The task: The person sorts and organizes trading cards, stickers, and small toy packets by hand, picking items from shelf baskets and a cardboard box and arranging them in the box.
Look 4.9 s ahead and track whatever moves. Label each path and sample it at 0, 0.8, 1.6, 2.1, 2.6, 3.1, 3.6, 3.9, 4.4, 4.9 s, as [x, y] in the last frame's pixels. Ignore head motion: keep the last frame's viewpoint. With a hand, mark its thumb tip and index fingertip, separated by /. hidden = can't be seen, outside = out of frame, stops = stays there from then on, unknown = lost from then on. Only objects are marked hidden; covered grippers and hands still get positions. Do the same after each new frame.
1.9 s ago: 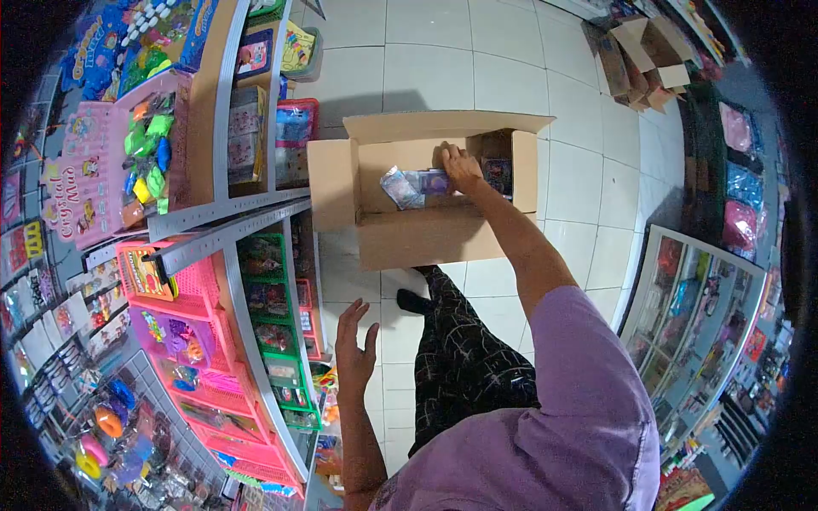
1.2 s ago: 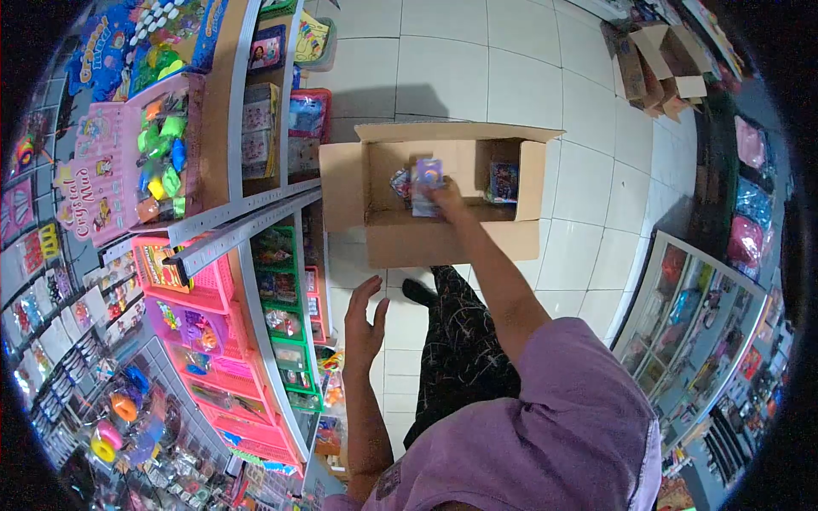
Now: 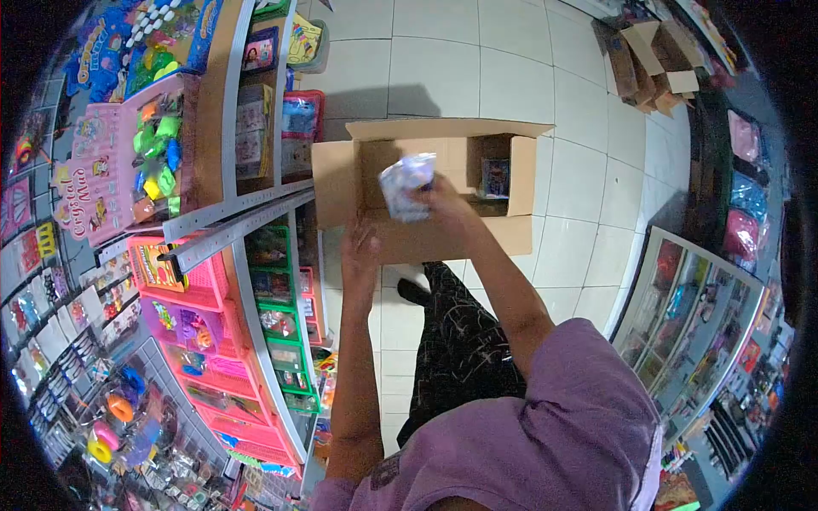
purple rainbow packets: [417, 175] [344, 301] [347, 338] [321, 386] [316, 376] [334, 328] [346, 311] [346, 314] [343, 319] [303, 301]
bunch of cartoon card packets: [400, 194] [319, 297] hidden hidden hidden [316, 350] [327, 337] [322, 338] [322, 342] [313, 353]
small green and blue toy packet: hidden hidden [437, 183] [322, 309] hidden hidden hidden hidden hidden hidden
left hand: [372, 238]/[362, 220] [320, 292]/[335, 268] [325, 339]/[337, 313] [306, 393]/[313, 370] [311, 382]/[309, 365] [335, 336]/[331, 324] [340, 331]/[335, 319] [335, 329]/[333, 318] [337, 333]/[330, 323] [311, 347]/[314, 336]
right hand: [405, 193]/[407, 179] [464, 187]/[464, 184] [434, 185]/[436, 177] [321, 303]/[321, 290] [303, 329]/[300, 319] [336, 331]/[334, 315] [343, 315]/[346, 304] [344, 319]/[350, 308] [342, 322]/[346, 317] [306, 306]/[305, 298]

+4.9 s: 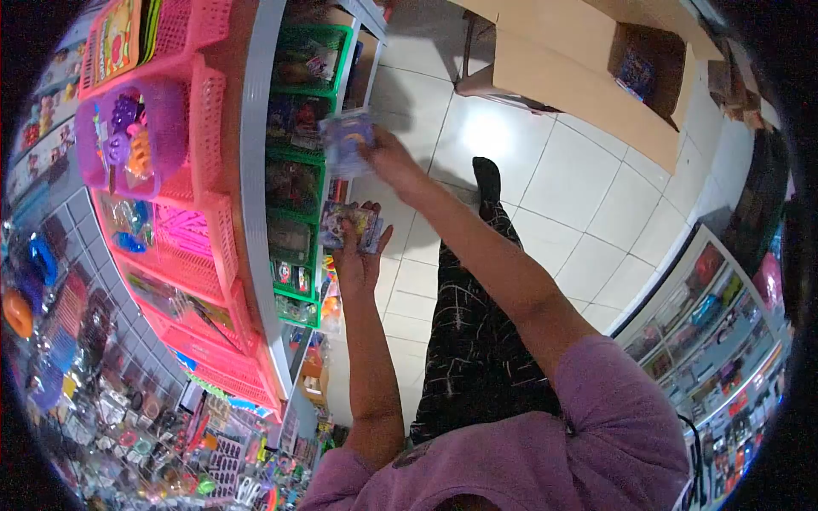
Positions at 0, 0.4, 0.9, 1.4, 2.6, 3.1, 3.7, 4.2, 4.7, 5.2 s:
bunch of cartoon card packets: [350, 229] [329, 235] [336, 204] [359, 203] [341, 214] [337, 208] [298, 125] [302, 130] [302, 130] hidden
large open cardboard box: [594, 61] [594, 61] [594, 61] [594, 61] [594, 61] [594, 61] [594, 61] [594, 61] [594, 61] [601, 32]
left hand: [344, 220]/[351, 204] [317, 238]/[323, 219] [343, 211]/[334, 195] [358, 216]/[344, 202] [340, 217]/[331, 203] [341, 228]/[332, 214] [320, 247]/[329, 222] [385, 262]/[389, 239] [567, 299]/[568, 253] [672, 129]/[657, 107]
right hand: [354, 145]/[353, 136] [261, 141]/[254, 130] [347, 191]/[352, 176] [368, 190]/[370, 174] [340, 207]/[343, 187] [338, 203]/[340, 182] [303, 144]/[311, 127] [527, 214]/[529, 194] [658, 249]/[661, 224] [655, 116]/[653, 99]

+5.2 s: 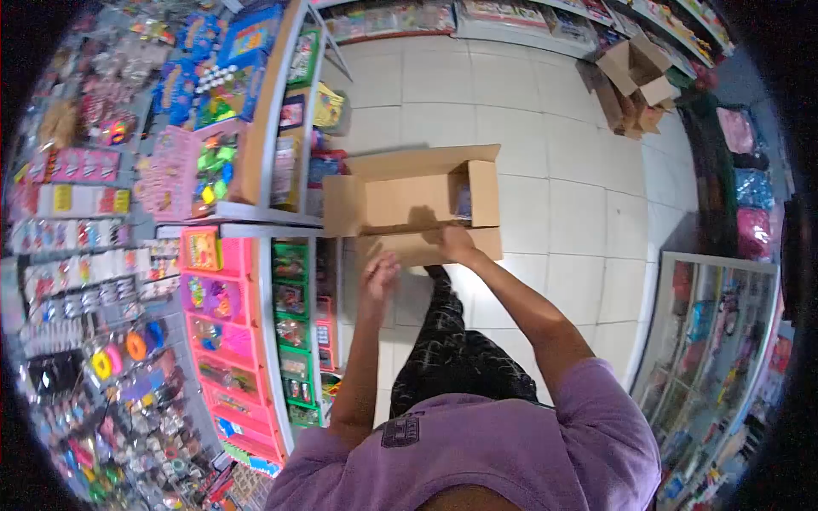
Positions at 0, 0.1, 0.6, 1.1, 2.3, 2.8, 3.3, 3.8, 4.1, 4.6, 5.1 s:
blue trading card pack: [464, 201] [464, 201] [453, 198] [440, 196] [360, 227] [370, 226] [368, 220] [367, 239] [359, 280] [323, 343] [310, 393]
clear packet with yellow toy: hidden hidden hidden hidden hidden hidden [436, 197] [392, 252] [400, 293] [342, 349] [313, 338]
large open cardboard box: [413, 204] [413, 208] [416, 222] [415, 210] [403, 201] [415, 200] stops
left hand: [384, 264]/[388, 255] [383, 244]/[386, 237] [379, 214]/[385, 212] [385, 209]/[390, 208] [352, 237]/[354, 238] [363, 236]/[362, 235] [362, 229]/[359, 225] [368, 260]/[371, 255] [367, 297]/[371, 295] [331, 356]/[334, 353] [310, 401]/[313, 396]
right hand: [436, 242]/[438, 231] [438, 234]/[440, 223] [461, 203]/[464, 193] [441, 188]/[446, 183] [440, 181]/[437, 174] [466, 213]/[472, 203] [425, 204]/[430, 191] [379, 249]/[375, 233] [385, 295]/[376, 278] [335, 351]/[340, 339] [299, 333]/[300, 326]

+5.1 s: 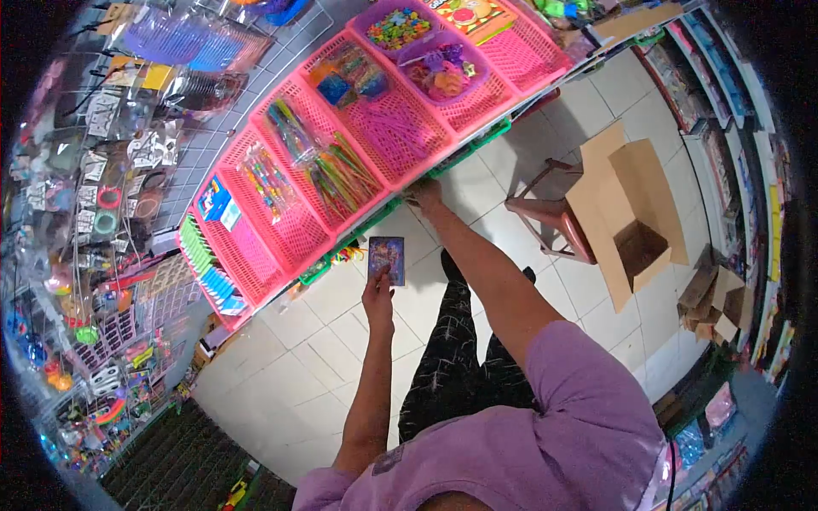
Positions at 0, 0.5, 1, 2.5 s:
blue trading card pack: [386, 261] [428, 240] [619, 354] [770, 313]
left hand: [386, 274]/[387, 267] [423, 264]/[426, 249] [601, 363]/[614, 348] [765, 315]/[764, 309]
right hand: [406, 180]/[408, 173] [469, 209]/[457, 209] [635, 355]/[636, 340] [769, 331]/[770, 324]

